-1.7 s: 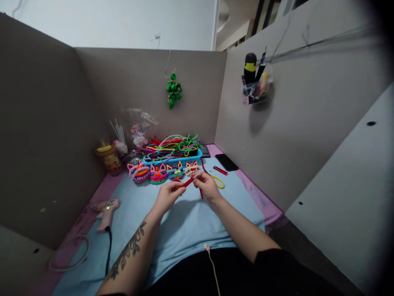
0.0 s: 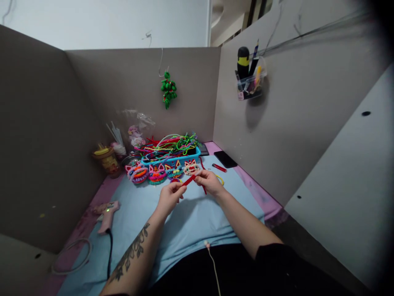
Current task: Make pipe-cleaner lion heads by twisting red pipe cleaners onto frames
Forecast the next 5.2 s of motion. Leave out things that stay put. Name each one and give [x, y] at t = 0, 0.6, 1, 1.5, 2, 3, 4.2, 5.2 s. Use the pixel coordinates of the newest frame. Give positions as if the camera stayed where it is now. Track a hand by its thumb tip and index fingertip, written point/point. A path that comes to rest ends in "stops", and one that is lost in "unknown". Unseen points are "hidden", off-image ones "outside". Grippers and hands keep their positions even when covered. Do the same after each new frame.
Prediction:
red pipe cleaner: [189, 181] [192, 183] [193, 188] [190, 180] [190, 180] [188, 181] [193, 185] [190, 179]
thin translucent white stick: [188, 183] [190, 185] [192, 190] [188, 182] [189, 183] [187, 182] [191, 188] [188, 181]
left hand: [187, 186]/[186, 187] [188, 187]/[191, 193] [190, 190]/[195, 198] [188, 187]/[186, 187] [186, 184]/[188, 188] [188, 188]/[185, 187] [190, 188]/[194, 194] [186, 185]/[186, 188]

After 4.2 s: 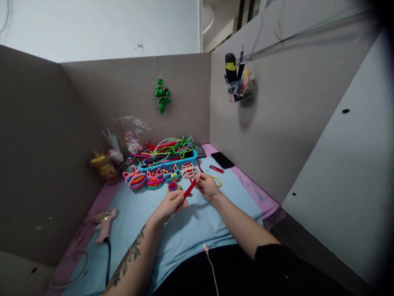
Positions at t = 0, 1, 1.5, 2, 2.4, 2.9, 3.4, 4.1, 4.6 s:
thin translucent white stick: [188, 192] [185, 185] [187, 190] [188, 189] [185, 188] [188, 192] [187, 201] [186, 192] [186, 198]
left hand: [187, 192]/[191, 197] [183, 189]/[184, 192] [186, 191]/[190, 195] [190, 195]/[186, 192] [186, 192]/[184, 193] [188, 193]/[190, 196] [190, 197]/[195, 201] [189, 194]/[186, 196] [190, 194]/[188, 199]

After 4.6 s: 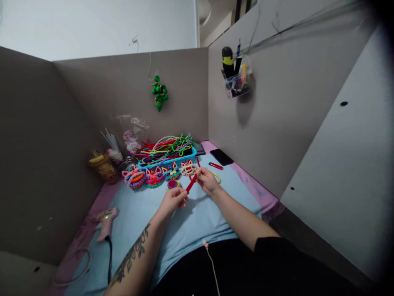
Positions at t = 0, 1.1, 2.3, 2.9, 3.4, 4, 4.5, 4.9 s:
red pipe cleaner: [191, 184] [192, 185] [169, 180] [169, 182] stops
thin translucent white stick: [185, 196] [184, 201] [176, 187] stops
left hand: [189, 191]/[187, 196] [187, 190]/[192, 191] [166, 178]/[166, 174] [166, 179]/[166, 181] [165, 179]/[165, 181] [177, 184]/[173, 178] [171, 182]/[168, 176] [164, 179]/[163, 176]
right hand: [198, 173]/[198, 176] [197, 172]/[196, 175] [180, 192]/[179, 195] stops

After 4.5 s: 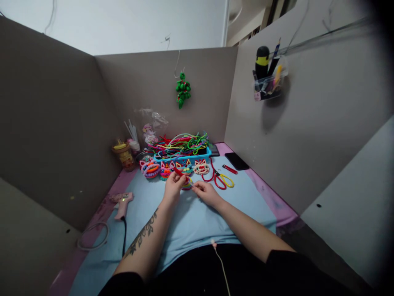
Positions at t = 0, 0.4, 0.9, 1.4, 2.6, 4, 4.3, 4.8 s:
red pipe cleaner: [180, 173] [180, 175] [180, 175] [178, 173] [177, 174] [175, 172] [170, 169] [170, 167]
thin translucent white stick: [191, 183] [190, 184] [191, 183] [191, 184] [190, 183] [190, 182] [189, 182] [220, 172]
left hand: [186, 176]/[182, 170] [179, 172]/[178, 170] [180, 172]/[179, 168] [186, 175]/[184, 171] [184, 175]/[180, 171] [178, 172]/[176, 167] [176, 171]/[174, 168] [171, 169]/[171, 165]
right hand: [192, 188]/[193, 191] [192, 189]/[192, 191] [193, 187]/[194, 191] [193, 188]/[194, 192] [192, 188]/[193, 192] [194, 187]/[195, 191] [194, 187]/[195, 191] [223, 170]/[221, 166]

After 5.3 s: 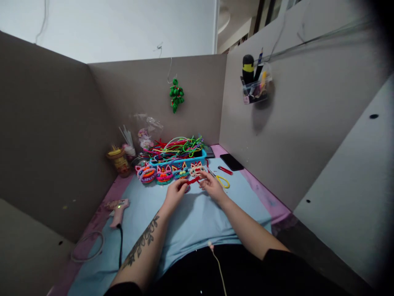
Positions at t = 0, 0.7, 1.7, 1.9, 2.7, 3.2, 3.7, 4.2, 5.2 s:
left hand: [187, 184]/[189, 182] [193, 189]/[193, 184] [192, 189]/[192, 185] [189, 185]/[188, 182] [191, 186]/[190, 183] [189, 186]/[189, 182] [187, 184]/[187, 181] [186, 184]/[186, 181] [182, 180]/[181, 183]
right hand: [201, 181]/[198, 172] [196, 187]/[196, 184] [194, 187]/[193, 184] [196, 186]/[197, 183] [194, 188]/[193, 184] [198, 181]/[198, 183] [200, 181]/[201, 180] [202, 182]/[202, 179] [202, 183]/[199, 184]

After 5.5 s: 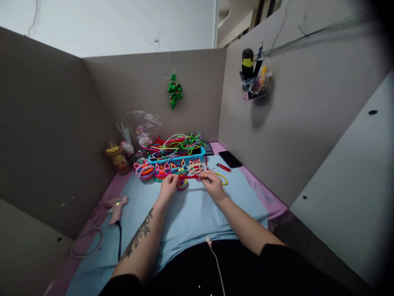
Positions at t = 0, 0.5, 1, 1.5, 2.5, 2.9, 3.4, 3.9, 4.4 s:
red pipe cleaner: [189, 177] [190, 178] [190, 177] [189, 179] [180, 181] [181, 180] stops
left hand: [179, 175]/[178, 178] [184, 180]/[182, 176] [182, 179]/[181, 178] [182, 182]/[182, 179] [176, 184]/[177, 181] [180, 182]/[181, 180] stops
right hand: [203, 178]/[200, 178] [200, 179]/[198, 178] [200, 178]/[199, 178] [198, 180]/[196, 178] [187, 182]/[183, 181] [185, 181]/[181, 180] [190, 177]/[185, 174] [189, 178]/[186, 178] [192, 179]/[187, 179]

